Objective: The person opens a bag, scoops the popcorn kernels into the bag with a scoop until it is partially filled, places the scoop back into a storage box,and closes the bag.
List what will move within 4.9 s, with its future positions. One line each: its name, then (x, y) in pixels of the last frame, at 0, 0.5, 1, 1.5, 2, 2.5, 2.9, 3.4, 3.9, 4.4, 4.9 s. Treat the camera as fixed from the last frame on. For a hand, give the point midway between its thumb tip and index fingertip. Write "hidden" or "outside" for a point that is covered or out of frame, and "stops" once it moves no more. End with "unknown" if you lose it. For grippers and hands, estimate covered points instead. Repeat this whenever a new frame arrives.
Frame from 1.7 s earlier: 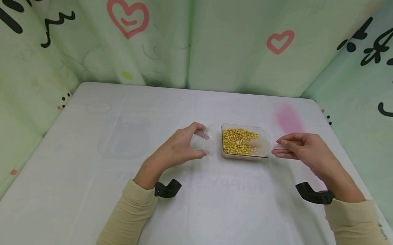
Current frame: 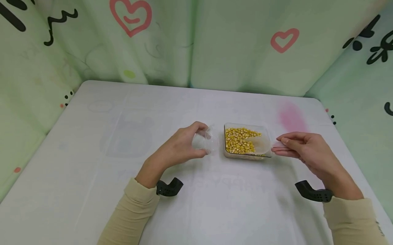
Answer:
translucent plastic scoop: (263, 144) (260, 145) (261, 146) (262, 145) (262, 144) (261, 142) (262, 140) (262, 139) (259, 138) (252, 137) (246, 136)
right hand: (283, 139) (280, 140) (280, 143) (283, 143) (285, 144) (288, 142) (290, 141) (291, 139) (289, 137) (282, 135) (276, 133)

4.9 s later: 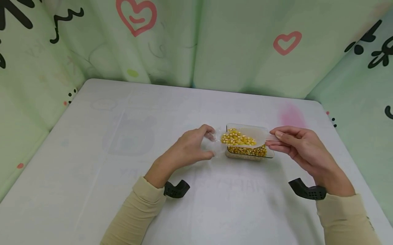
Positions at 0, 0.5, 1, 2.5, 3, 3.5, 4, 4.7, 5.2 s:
small clear plastic zip bag: (211, 144) (210, 144) (210, 145) (209, 145) (209, 145) (209, 144) (210, 143) (204, 142) (195, 137)
translucent plastic scoop: (248, 137) (244, 138) (243, 138) (244, 137) (245, 137) (252, 135) (259, 134) (264, 134) (268, 136)
right hand: (278, 134) (274, 133) (273, 132) (275, 128) (277, 129) (285, 131) (292, 131) (297, 132) (300, 133)

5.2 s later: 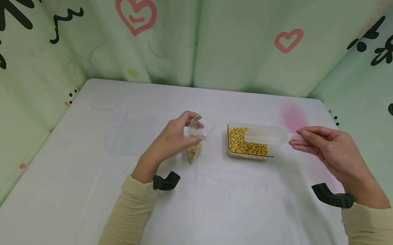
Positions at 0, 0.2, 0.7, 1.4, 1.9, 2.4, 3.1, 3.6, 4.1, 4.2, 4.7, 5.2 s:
translucent plastic scoop: (270, 135) (272, 136) (277, 137) (280, 138) (282, 138) (283, 137) (278, 140) (274, 140) (270, 140) (270, 140) (269, 140) (266, 141)
right hand: (302, 132) (304, 132) (307, 133) (308, 131) (309, 130) (307, 129) (301, 131) (295, 132) (289, 132) (289, 132) (289, 132) (286, 135)

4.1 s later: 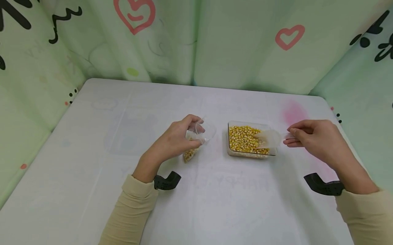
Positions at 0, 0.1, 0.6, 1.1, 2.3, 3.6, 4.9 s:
translucent plastic scoop: (271, 139) (271, 139) (270, 139) (266, 139) (264, 141) stops
right hand: (290, 131) (290, 131) (290, 130) (287, 133) (287, 139) (284, 141) (282, 141)

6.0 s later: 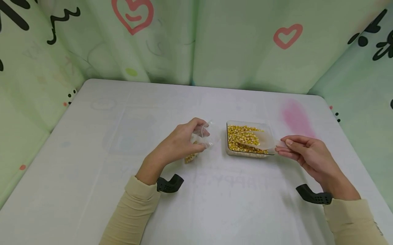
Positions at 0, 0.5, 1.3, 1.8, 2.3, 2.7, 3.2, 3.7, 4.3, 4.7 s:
small clear plastic zip bag: (199, 139) (199, 139) (199, 139) (200, 139) (204, 139) (208, 138) stops
translucent plastic scoop: (261, 140) (261, 139) (263, 136) (263, 133) (261, 132) (258, 132) (251, 133) (247, 133) stops
left hand: (212, 136) (211, 136) (211, 136) (213, 136) (214, 137) (216, 136) (218, 138) stops
right hand: (286, 141) (287, 141) (291, 137) (293, 134) (292, 132) (289, 131) (281, 131) (277, 129) stops

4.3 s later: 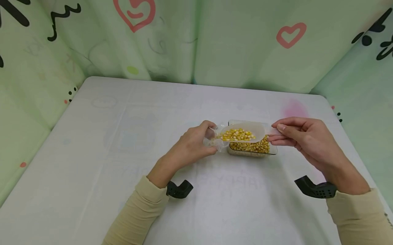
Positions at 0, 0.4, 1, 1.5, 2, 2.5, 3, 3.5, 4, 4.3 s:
translucent plastic scoop: (247, 133) (246, 133) (247, 133) (248, 133) (257, 129) (263, 127) (265, 129) (268, 134) (269, 139) (267, 140)
right hand: (278, 127) (278, 126) (280, 125) (281, 126) (290, 125) (296, 125) (298, 127) (299, 129) (297, 130) (296, 132)

